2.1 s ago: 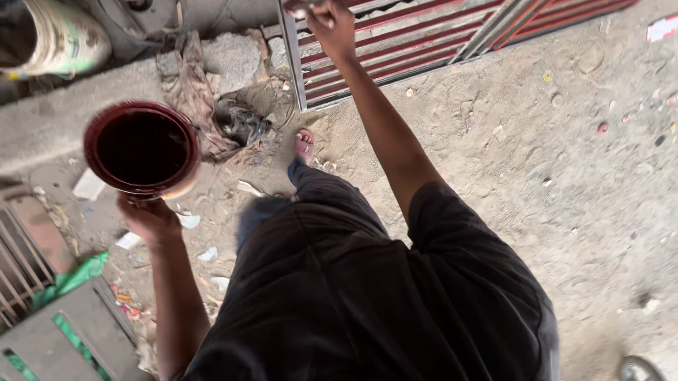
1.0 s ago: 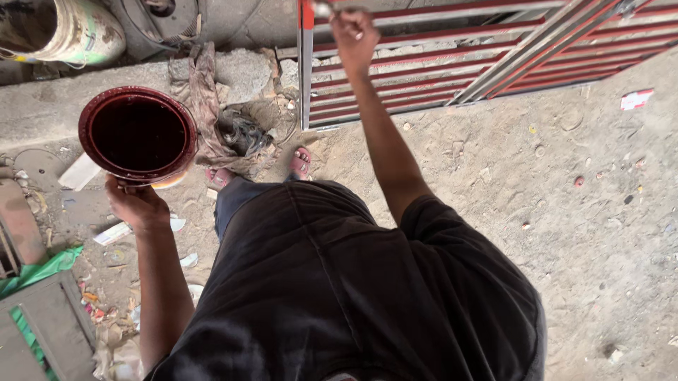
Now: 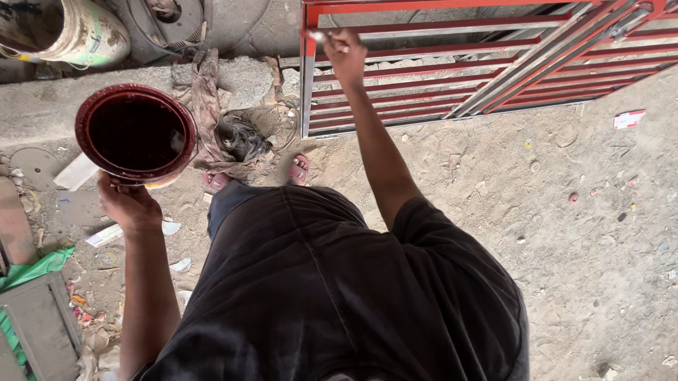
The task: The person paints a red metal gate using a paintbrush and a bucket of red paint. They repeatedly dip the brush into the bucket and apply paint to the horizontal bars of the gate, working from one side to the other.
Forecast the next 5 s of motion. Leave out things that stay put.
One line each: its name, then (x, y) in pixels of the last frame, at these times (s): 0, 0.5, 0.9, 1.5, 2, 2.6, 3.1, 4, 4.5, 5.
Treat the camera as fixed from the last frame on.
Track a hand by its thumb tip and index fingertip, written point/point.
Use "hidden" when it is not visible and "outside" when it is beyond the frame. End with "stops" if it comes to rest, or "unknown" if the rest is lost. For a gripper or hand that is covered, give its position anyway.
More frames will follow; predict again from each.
open can of red paint: (136, 134) (151, 145) (215, 118) (224, 113) (230, 107) (234, 110) (237, 107) (235, 103) (231, 99) (224, 100)
paintbrush with red-coated bristles: (323, 38) (306, 67) (310, 74) (299, 82) (318, 70) (355, 54) (325, 61) (365, 56) (342, 59) (425, 49)
left hand: (101, 172)/(113, 187) (114, 183)/(123, 183) (173, 141)/(183, 139) (180, 129)/(184, 147) (183, 124)/(183, 141) (181, 119)/(183, 132) (188, 112)/(192, 122) (182, 108)/(186, 121) (179, 108)/(181, 123) (172, 106)/(178, 117)
right hand: (325, 36)/(331, 41) (303, 65)/(311, 68) (306, 71)/(314, 79) (297, 78)/(306, 86) (326, 79)/(330, 78) (364, 63)/(367, 63) (327, 68)/(330, 69) (386, 70)/(377, 68) (355, 72)/(355, 72) (436, 61)/(433, 59)

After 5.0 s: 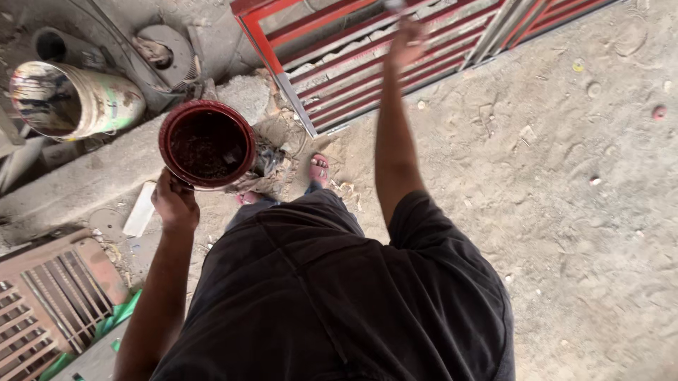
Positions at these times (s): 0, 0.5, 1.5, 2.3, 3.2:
open can of red paint: (207, 145) (242, 95) (285, 122) (272, 107) (221, 148)
paintbrush with red-coated bristles: (397, 7) (302, 88) (331, 157) (337, 114) (340, 58)
left hand: (163, 168)/(170, 177) (205, 122)/(208, 116) (254, 123)/(253, 139) (241, 114)/(242, 137) (180, 180)/(186, 200)
right hand: (414, 15)/(411, 15) (331, 97)/(330, 99) (345, 163)/(348, 161) (359, 88)/(367, 98) (358, 61)/(357, 61)

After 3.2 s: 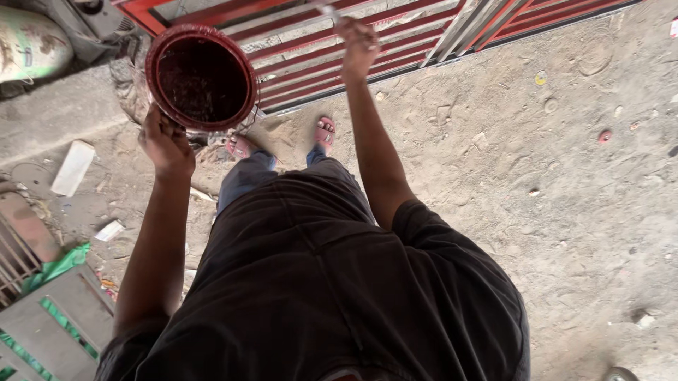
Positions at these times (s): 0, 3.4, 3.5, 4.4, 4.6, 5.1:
open can of red paint: (200, 78) (199, 69) (195, 63) (224, 45) (239, 61) (249, 84)
paintbrush with red-coated bristles: (332, 14) hidden hidden (526, 9) outside outside
left hand: (152, 104)/(156, 126) (144, 88)/(152, 101) (143, 87)/(150, 101) (187, 75)/(192, 89) (201, 86)/(206, 92) (216, 107)/(221, 101)

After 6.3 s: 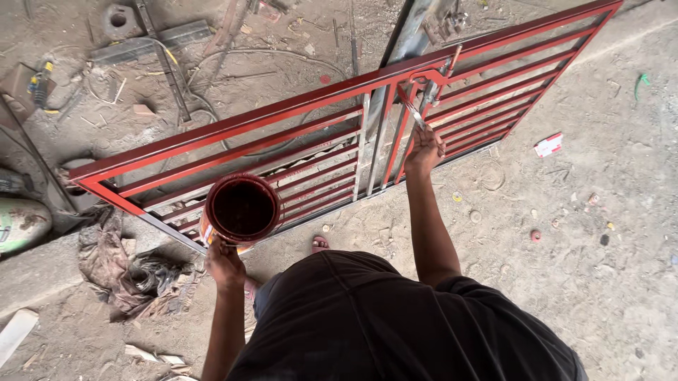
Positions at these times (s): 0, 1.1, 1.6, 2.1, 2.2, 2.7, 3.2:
paintbrush with red-coated bristles: (416, 114) (409, 122) (405, 129) (405, 136) stops
right hand: (431, 131)/(432, 131) (427, 138)/(423, 139) (421, 144)/(416, 146) (423, 153)/(421, 149) stops

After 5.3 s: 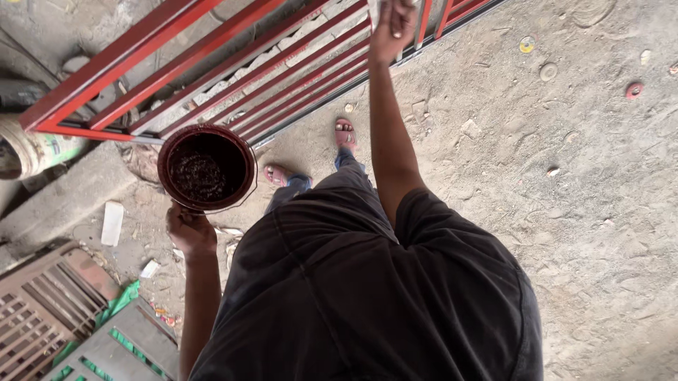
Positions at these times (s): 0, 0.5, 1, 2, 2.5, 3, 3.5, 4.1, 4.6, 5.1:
open can of red paint: (207, 168) (205, 170) (204, 171) (199, 168) (195, 168) (199, 171) (201, 146) (198, 179) (196, 173) (178, 168)
paintbrush with red-coated bristles: hidden hidden hidden hidden (385, 4) (375, 1) (337, 28) (231, 180) (221, 189) (230, 194)
left hand: (173, 204)/(178, 207) (173, 203)/(179, 210) (170, 204)/(176, 208) (168, 204)/(173, 213) (163, 204)/(168, 215) (164, 204)/(172, 208) (167, 184)/(170, 177) (180, 196)/(182, 207) (181, 189)/(181, 203) (158, 190)/(158, 197)
right hand: (382, 2)/outside (354, 23)/(347, 29) unknown

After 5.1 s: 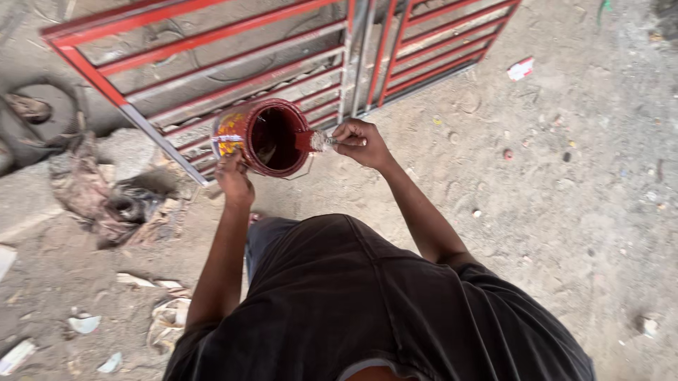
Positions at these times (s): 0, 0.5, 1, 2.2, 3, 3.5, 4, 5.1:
open can of red paint: (263, 135) (250, 153) (238, 158) (242, 154) (232, 166) (238, 166) (139, 253) (141, 201)
paintbrush with red-coated bristles: (321, 141) (319, 130) (303, 128) (389, 127) (398, 114) (399, 114) (467, 195) (488, 183)
left hand: (237, 153)/(236, 158) (229, 174)/(228, 176) (221, 174)/(224, 185) (214, 171)/(213, 175) (203, 184)/(203, 189) (201, 182)/(201, 188) (107, 267)/(108, 255) (119, 233)/(113, 219)
right hand: (336, 147)/(342, 142) (345, 136)/(349, 128) (328, 116)/(334, 119) (418, 142)/(412, 138) (429, 136)/(420, 128) (429, 135)/(421, 127) (471, 201)/(480, 196) (501, 200)/(497, 197)

